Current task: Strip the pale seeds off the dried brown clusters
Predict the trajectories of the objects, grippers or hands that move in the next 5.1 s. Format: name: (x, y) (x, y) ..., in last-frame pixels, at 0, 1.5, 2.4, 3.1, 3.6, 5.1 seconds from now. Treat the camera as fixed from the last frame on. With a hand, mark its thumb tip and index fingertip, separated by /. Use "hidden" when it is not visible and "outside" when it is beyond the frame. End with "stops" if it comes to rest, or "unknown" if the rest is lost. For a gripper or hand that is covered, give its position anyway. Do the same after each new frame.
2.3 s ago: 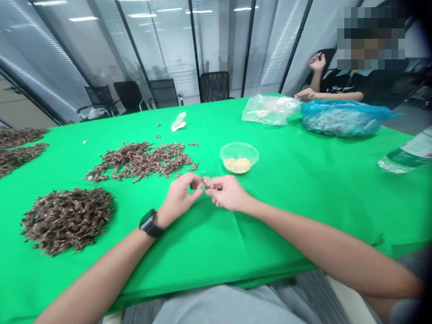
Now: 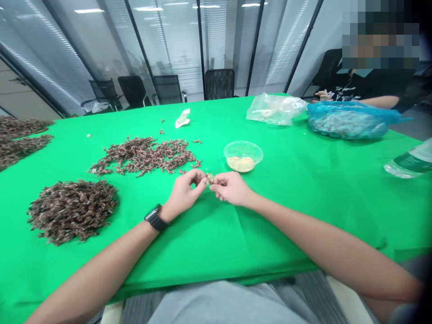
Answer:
left hand: (208, 182)/(206, 182) (208, 179)/(207, 183) (206, 183)/(208, 185) (208, 185)/(210, 186) (206, 183)/(207, 184) (209, 182)/(216, 177)

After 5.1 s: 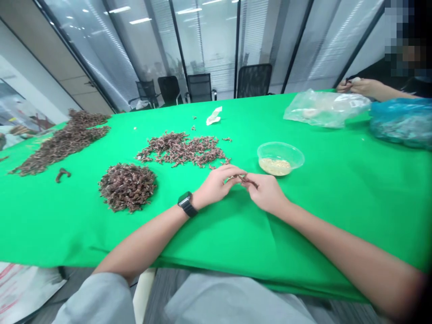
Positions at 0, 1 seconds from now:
dried brown seed cluster: (242, 178) (89, 165)
left hand: (242, 180)/(249, 175) (91, 169)/(88, 169)
right hand: (245, 183)/(242, 188) (240, 182)/(240, 179)

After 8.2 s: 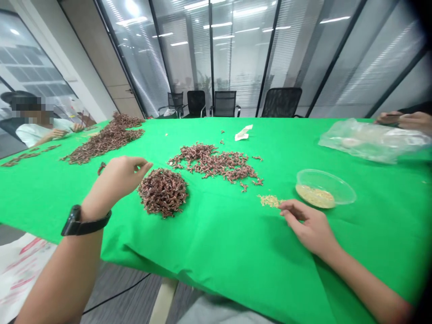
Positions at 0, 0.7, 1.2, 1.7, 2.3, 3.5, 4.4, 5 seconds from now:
dried brown seed cluster: (244, 187) (241, 188) (257, 193) (273, 196) stops
left hand: (154, 166)/(149, 173) (242, 187)/(247, 186) (257, 186)/(256, 180) (271, 200)/(272, 195) (273, 201)/(274, 201) (273, 201)/(268, 187) (267, 203)/(274, 193) (275, 202)/(271, 193)
right hand: (282, 212)/(280, 210) (274, 201)/(271, 199) (274, 197)/(272, 200) (275, 198)/(276, 194) (273, 200)/(274, 197) (274, 199)/(273, 201) (273, 202)/(272, 204) (274, 200)/(270, 192)

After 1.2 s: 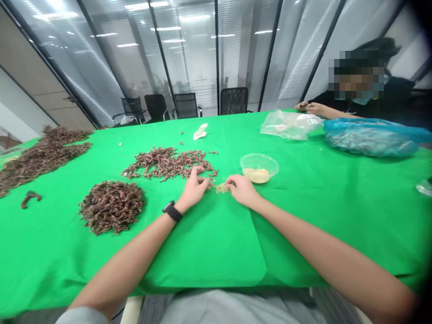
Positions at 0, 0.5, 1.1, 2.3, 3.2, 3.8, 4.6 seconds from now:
dried brown seed cluster: (211, 184) (222, 184) (223, 186) (222, 186) (223, 186) (221, 185) (219, 184)
left hand: (209, 179)/(209, 173) (220, 187)/(221, 183) (221, 188)/(224, 188) (222, 188)/(219, 177) (219, 191)/(224, 181) (223, 188)/(221, 182) (221, 189)/(221, 184)
right hand: (228, 185)/(226, 188) (223, 185)/(226, 181) (221, 187)/(224, 184) (223, 186)/(222, 188) (224, 189)/(223, 191) (223, 187)/(220, 181) (223, 182)/(222, 181)

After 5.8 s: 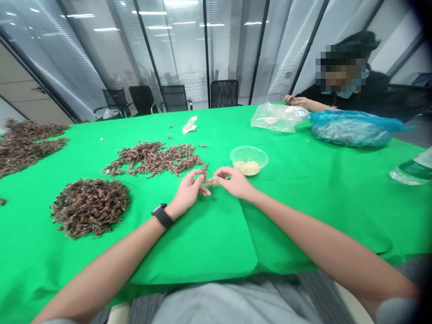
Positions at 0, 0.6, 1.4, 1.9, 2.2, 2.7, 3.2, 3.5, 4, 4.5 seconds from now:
left hand: (207, 175)/(205, 175) (205, 177)/(207, 176) (210, 178)/(210, 178) (214, 180)/(218, 180) (215, 181)/(219, 180) (212, 185)/(215, 181) (215, 183)/(217, 184) stops

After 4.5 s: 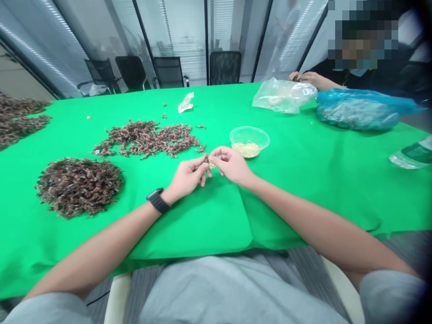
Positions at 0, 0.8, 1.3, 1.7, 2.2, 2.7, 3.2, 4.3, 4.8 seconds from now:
left hand: (212, 164)/(215, 169) (209, 167)/(214, 162) (211, 165)/(214, 162) (211, 165)/(210, 156) (207, 160)/(204, 162) (206, 159)/(202, 166) (204, 161)/(203, 166) stops
right hand: (208, 158)/(211, 160) (207, 160)/(216, 165) (211, 162)/(210, 162) (209, 159)/(210, 162) (205, 164)/(205, 166) (210, 164)/(207, 165) (213, 163)/(206, 165) (213, 164)/(203, 166) (212, 165)/(203, 168)

